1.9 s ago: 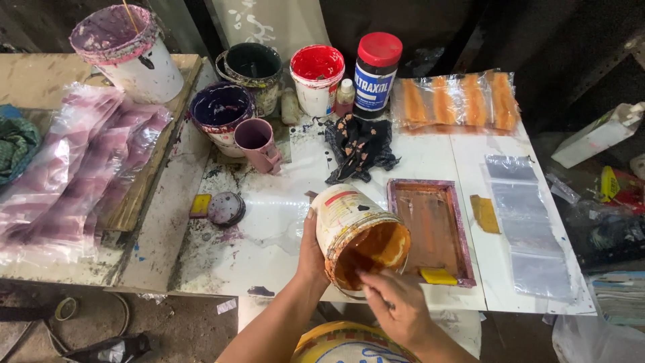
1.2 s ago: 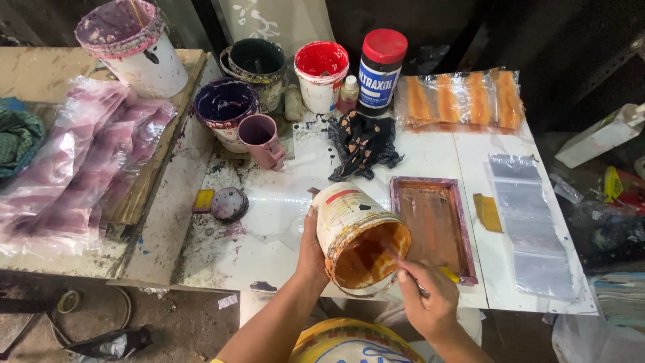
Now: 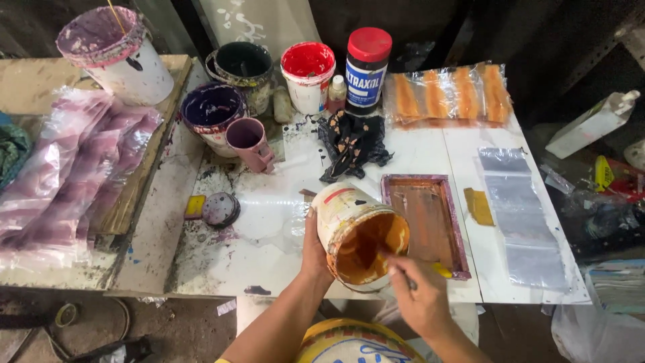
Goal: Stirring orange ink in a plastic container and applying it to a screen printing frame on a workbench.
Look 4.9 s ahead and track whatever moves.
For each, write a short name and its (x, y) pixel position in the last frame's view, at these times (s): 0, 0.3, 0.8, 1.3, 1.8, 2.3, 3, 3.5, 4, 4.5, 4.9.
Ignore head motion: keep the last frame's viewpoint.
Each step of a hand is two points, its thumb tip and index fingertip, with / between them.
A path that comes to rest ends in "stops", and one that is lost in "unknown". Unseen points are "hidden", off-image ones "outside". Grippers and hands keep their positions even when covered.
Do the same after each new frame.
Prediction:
pink ink-stained stirring stick: (396, 267) (391, 268) (399, 261) (388, 266) (390, 262) (396, 259) (391, 260) (385, 267) (382, 268) (379, 269) (385, 257)
right hand: (392, 270)/(387, 262) (387, 272)/(383, 267) (396, 268)/(397, 256) (402, 277)/(391, 270) (386, 265)/(385, 262) (396, 267)/(394, 253) (394, 269)/(388, 256) (394, 276)/(384, 268) (392, 277)/(383, 269) (379, 274)/(373, 265) (384, 269)/(378, 252)

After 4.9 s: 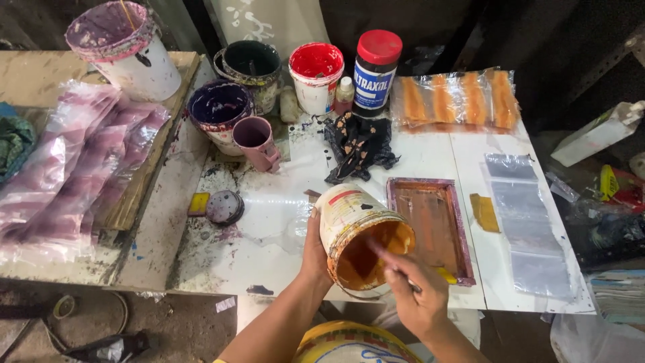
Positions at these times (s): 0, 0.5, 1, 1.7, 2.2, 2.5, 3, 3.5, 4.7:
right hand: (389, 274)/(384, 257) (397, 270)/(395, 268) (406, 280)/(396, 274) (388, 277)/(384, 270) (395, 269)/(396, 259) (396, 273)/(393, 266) (400, 282)/(397, 269) (389, 275)/(387, 270) (396, 283)/(387, 275)

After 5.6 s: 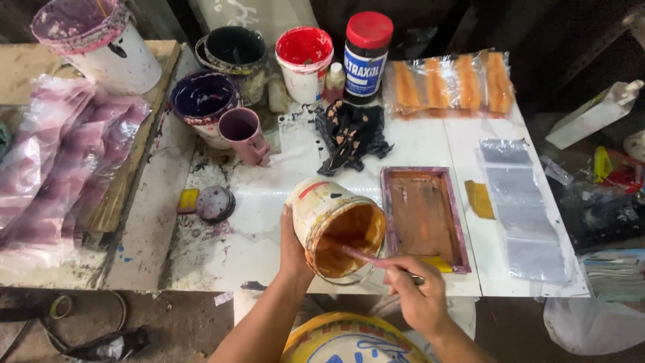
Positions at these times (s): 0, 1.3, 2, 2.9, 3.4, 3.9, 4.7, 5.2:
white plastic bucket of orange ink: (337, 227) (331, 208) (330, 222) (375, 231) (383, 233) (373, 227) (372, 217) (371, 216)
pink ink-stained stirring stick: (375, 262) (374, 227) (333, 224) (383, 228) (379, 260) (397, 272) (401, 267) (408, 248)
left hand: (286, 202)/(311, 196) (273, 190)/(316, 181) (274, 202)/(316, 195) (339, 200)/(374, 204) (333, 200)/(371, 201) (320, 193)/(355, 190) (320, 187)/(350, 185) (316, 187)/(351, 184)
right hand: (392, 270)/(379, 263) (394, 247)/(391, 236) (332, 233)/(332, 223) (375, 242)/(377, 226) (374, 281)/(374, 260) (402, 285)/(398, 272) (413, 275)/(406, 271) (416, 262)/(411, 251)

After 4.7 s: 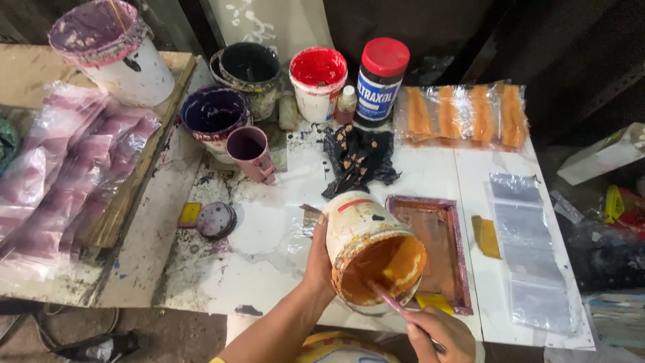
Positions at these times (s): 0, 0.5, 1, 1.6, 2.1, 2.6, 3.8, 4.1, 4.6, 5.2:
white plastic bucket of orange ink: (373, 250) (372, 249) (365, 242) (371, 243) (367, 240) (366, 238) (364, 236) (363, 235) (334, 235) (327, 238)
pink ink-stained stirring stick: (399, 309) (408, 288) (433, 268) (418, 275) (430, 264) (438, 260) (434, 258) (447, 257) (475, 249) (449, 258)
left hand: (323, 215)/(354, 214) (319, 215)/(354, 213) (309, 212)/(349, 208) (316, 212)/(350, 209) (312, 213)/(345, 207) (310, 211)/(345, 206) (311, 210)/(343, 205) (310, 210)/(343, 206) (282, 215)/(314, 202) (273, 218)/(306, 204)
right hand: (412, 319)/(404, 312) (416, 304)/(411, 291) (482, 284)/(468, 283) (431, 289)/(424, 280) (474, 282)/(464, 275) (486, 279)/(472, 276) (484, 276)/(473, 274) (501, 278)/(489, 277) (511, 269)/(506, 266) (462, 278)/(459, 269)

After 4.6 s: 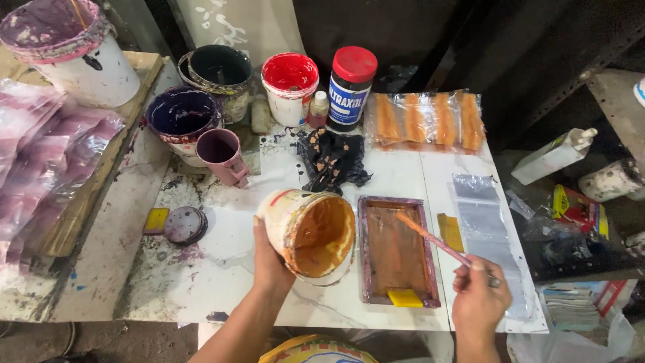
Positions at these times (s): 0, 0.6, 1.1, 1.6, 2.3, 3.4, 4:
pink ink-stained stirring stick: (441, 245) (419, 254) (418, 254) (422, 253) (423, 253) (426, 252) (439, 245)
right hand: (474, 262)/(469, 259) (430, 272)/(428, 264) (428, 276)/(427, 265) (437, 275)/(436, 266) (449, 275)/(442, 266) (448, 277)/(448, 266) (469, 276)/(467, 266)

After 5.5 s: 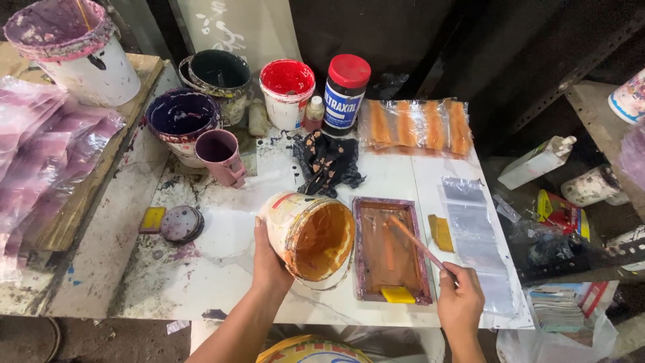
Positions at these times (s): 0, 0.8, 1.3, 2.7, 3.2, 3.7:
white plastic bucket of orange ink: (307, 238) (330, 234) (319, 239) (273, 150) stops
pink ink-stained stirring stick: (421, 247) (383, 262) (340, 272) (295, 140) (281, 126) (281, 126)
left hand: (256, 217)/(287, 209) (277, 215)/(308, 206) (261, 217)/(304, 206) (262, 182)/(247, 171) (269, 181)/(253, 171) (264, 218)/(262, 204)
right hand: (446, 273)/(446, 265) (418, 291)/(416, 278) (378, 256)/(365, 243) (294, 175)/(296, 161) (313, 179)/(313, 169) (356, 191)/(357, 168)

